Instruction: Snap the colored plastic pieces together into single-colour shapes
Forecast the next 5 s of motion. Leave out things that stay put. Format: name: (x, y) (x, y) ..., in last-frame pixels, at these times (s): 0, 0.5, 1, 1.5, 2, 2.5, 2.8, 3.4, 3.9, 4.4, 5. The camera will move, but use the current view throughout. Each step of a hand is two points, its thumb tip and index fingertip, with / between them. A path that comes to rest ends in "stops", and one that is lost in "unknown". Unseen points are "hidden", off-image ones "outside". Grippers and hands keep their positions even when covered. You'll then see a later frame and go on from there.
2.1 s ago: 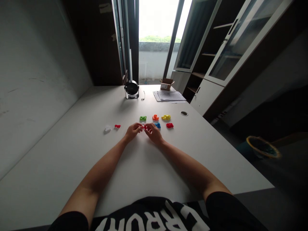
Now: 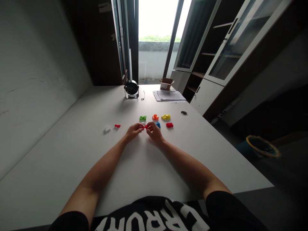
small red plastic piece: (145, 128) (145, 127) (151, 123) (177, 120) (175, 124) stops
small red plastic piece: (117, 126) (117, 126) (117, 126) (117, 126) (117, 126) (117, 126) (120, 125) (126, 124) (138, 125) (145, 128) (146, 129)
left hand: (143, 130)/(144, 127) (143, 128)/(143, 127) (142, 127)/(142, 125) (142, 128)/(143, 126) (141, 128)/(142, 127) (136, 126)/(138, 126) (123, 124)/(125, 121) (125, 126)/(127, 123) (137, 127)/(139, 123) (143, 129)/(147, 127) (144, 129)/(145, 128)
right hand: (148, 130)/(148, 127) (146, 129)/(145, 127) (153, 125)/(152, 122) (175, 122)/(177, 120) (177, 122)/(176, 121) (176, 122)/(176, 122) (179, 120)/(178, 121) (156, 123)/(155, 124) (146, 130)/(146, 131) (146, 128)/(147, 128) (146, 131)/(147, 128)

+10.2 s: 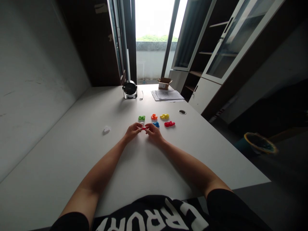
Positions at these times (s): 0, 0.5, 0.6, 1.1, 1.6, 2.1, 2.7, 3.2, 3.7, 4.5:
small red plastic piece: (144, 128) (144, 129) (144, 128) (144, 128) (144, 128) (144, 128) (144, 128) (145, 129) (145, 128) (172, 121)
right hand: (146, 130)/(145, 127) (145, 130)/(145, 126) (145, 130)/(145, 126) (145, 129)/(145, 127) (145, 131)/(145, 127) (146, 128)/(145, 127) (146, 129)/(146, 127) (146, 130)/(144, 129) (148, 130)/(146, 128) (174, 122)/(172, 120)

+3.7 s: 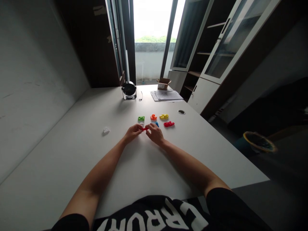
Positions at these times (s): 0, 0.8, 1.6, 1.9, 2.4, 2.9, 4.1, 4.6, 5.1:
small red plastic piece: (145, 129) (171, 121) stops
right hand: (148, 130)/(146, 129) (173, 122)/(171, 121) (173, 121)/(170, 121) (173, 121)/(170, 122) (172, 122)/(170, 121) (172, 122)/(171, 121) (170, 120)/(173, 120) stops

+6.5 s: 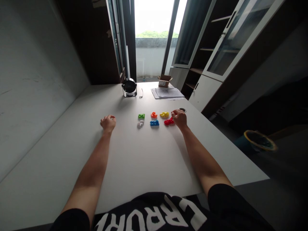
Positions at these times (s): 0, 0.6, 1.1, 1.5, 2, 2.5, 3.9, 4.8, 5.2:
small white plastic piece: hidden (110, 125) (132, 126) (136, 128) (138, 128) stops
left hand: (114, 120)/(115, 119) (111, 125)/(110, 123) (131, 128)/(132, 125) (136, 130)/(136, 127) (138, 127)/(137, 127) (138, 129)/(139, 126) stops
right hand: (173, 113)/(172, 114) (147, 122)/(147, 124) (140, 131)/(141, 133) (139, 131)/(140, 131) (140, 131)/(141, 131) (141, 130)/(141, 129) stops

